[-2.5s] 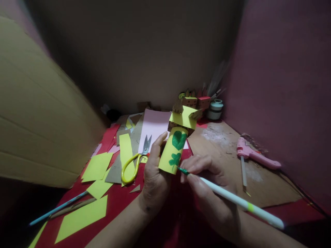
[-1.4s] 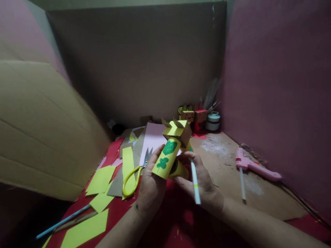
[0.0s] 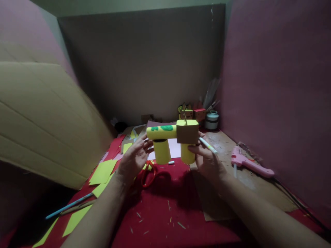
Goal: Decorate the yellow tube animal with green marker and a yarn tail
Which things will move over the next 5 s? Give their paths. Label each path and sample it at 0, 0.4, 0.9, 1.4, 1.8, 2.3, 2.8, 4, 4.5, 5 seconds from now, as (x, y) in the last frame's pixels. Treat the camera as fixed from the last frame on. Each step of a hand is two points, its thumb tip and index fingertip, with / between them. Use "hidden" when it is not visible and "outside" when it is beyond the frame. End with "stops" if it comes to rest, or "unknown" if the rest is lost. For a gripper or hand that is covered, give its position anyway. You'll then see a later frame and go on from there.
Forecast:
yellow tube animal with green leaves: (174, 136) (173, 139) (188, 131) (195, 135) (192, 136) (199, 134) (199, 134) hidden (195, 136) (195, 136)
white marker with green tip: (207, 145) (201, 150) (222, 137) (234, 138) (221, 143) (222, 158) (171, 148) (173, 159) stops
left hand: (148, 140)/(153, 131) (167, 150)/(161, 139) (179, 127)/(180, 125) (195, 128)/(197, 127) (184, 127)/(185, 126) (203, 158)/(200, 153) (184, 156)/(183, 157) (185, 164)/(181, 161) stops
right hand: (190, 147)/(195, 133) (184, 152)/(192, 134) (209, 139)/(216, 125) (221, 136)/(227, 125) (212, 143)/(213, 132) (214, 156)/(219, 133) (208, 153)/(217, 131) unknown

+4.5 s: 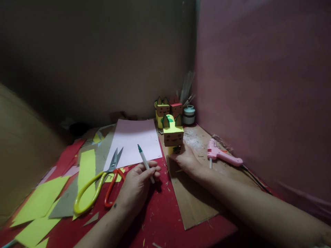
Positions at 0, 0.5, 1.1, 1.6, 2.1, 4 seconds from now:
white marker with green tip: (146, 163) (146, 163) (144, 162) (144, 163) (143, 163) (95, 133)
pink paper sheet: (134, 141) (134, 141) (134, 141) (134, 141) (134, 141) (121, 143)
left hand: (160, 168)/(156, 164) (160, 168)/(156, 164) (158, 166)/(154, 162) (157, 168)/(154, 163) (155, 167)/(153, 163) (99, 137)/(95, 136)
right hand: (171, 155)/(171, 145) (171, 156)/(171, 146) (178, 150)/(179, 134) (163, 143)/(181, 122) unknown

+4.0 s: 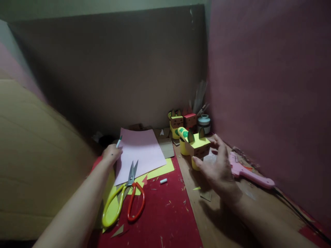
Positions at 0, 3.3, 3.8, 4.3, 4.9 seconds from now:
yellow tube animal with green leaves: (193, 145) (165, 128) stops
white marker with green tip: (118, 144) (145, 205) (140, 204) (138, 190) (155, 189)
pink paper sheet: (140, 153) (127, 153) stops
left hand: (122, 148)/(119, 147) (147, 209)/(151, 211) (146, 205)/(150, 208) (145, 204)/(149, 195) (137, 193)/(142, 192)
right hand: (195, 156)/(213, 134) (164, 133)/(167, 130) (166, 134)/(170, 131) (163, 136)/(166, 135) (152, 179)/(155, 186)

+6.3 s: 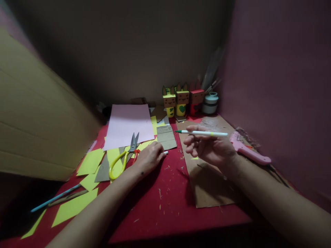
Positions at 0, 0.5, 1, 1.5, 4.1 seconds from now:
white marker with green tip: (203, 134) (201, 143) (198, 148) (194, 152) hidden
small white marker cap: (165, 152) (170, 151) (172, 153) (171, 156) hidden
left hand: (165, 153)/(162, 156) (173, 153)/(170, 152) (175, 154)/(171, 153) (175, 156)/(172, 159) (158, 79)/(160, 78)
right hand: (197, 138)/(188, 131) (194, 137)/(188, 143) (186, 145)/(184, 148) (184, 149)/(175, 153) (166, 190)/(171, 189)

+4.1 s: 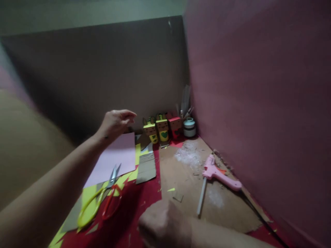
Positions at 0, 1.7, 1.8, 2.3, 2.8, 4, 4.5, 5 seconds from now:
yellow tube animal with green leaves: (151, 132) hidden (153, 131) (143, 186) hidden (150, 187) (153, 191) (158, 193)
black yarn ball: (94, 146) (94, 146) (94, 146) (94, 146) (94, 146) (94, 146) (94, 146) (88, 152)
left hand: (132, 118)/(135, 116) (106, 183)/(116, 180) (105, 181)/(114, 179) (105, 179)/(113, 175) (110, 181)/(118, 179) (98, 159)/(96, 157) (100, 148)/(97, 145) (105, 136)/(104, 133)

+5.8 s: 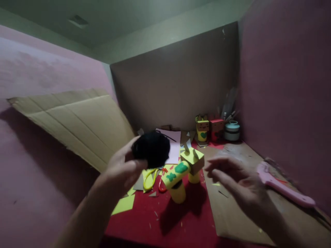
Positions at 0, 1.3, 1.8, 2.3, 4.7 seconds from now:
black yarn ball: (152, 149) (251, 231) (246, 183) (225, 171) (146, 149)
left hand: (152, 162)/(156, 141) (211, 190)/(207, 200) unknown
right hand: (217, 172)/(212, 164) (262, 243)/(228, 188) (250, 178)/(244, 173) (224, 176)/(217, 157) (134, 136)/(137, 141)

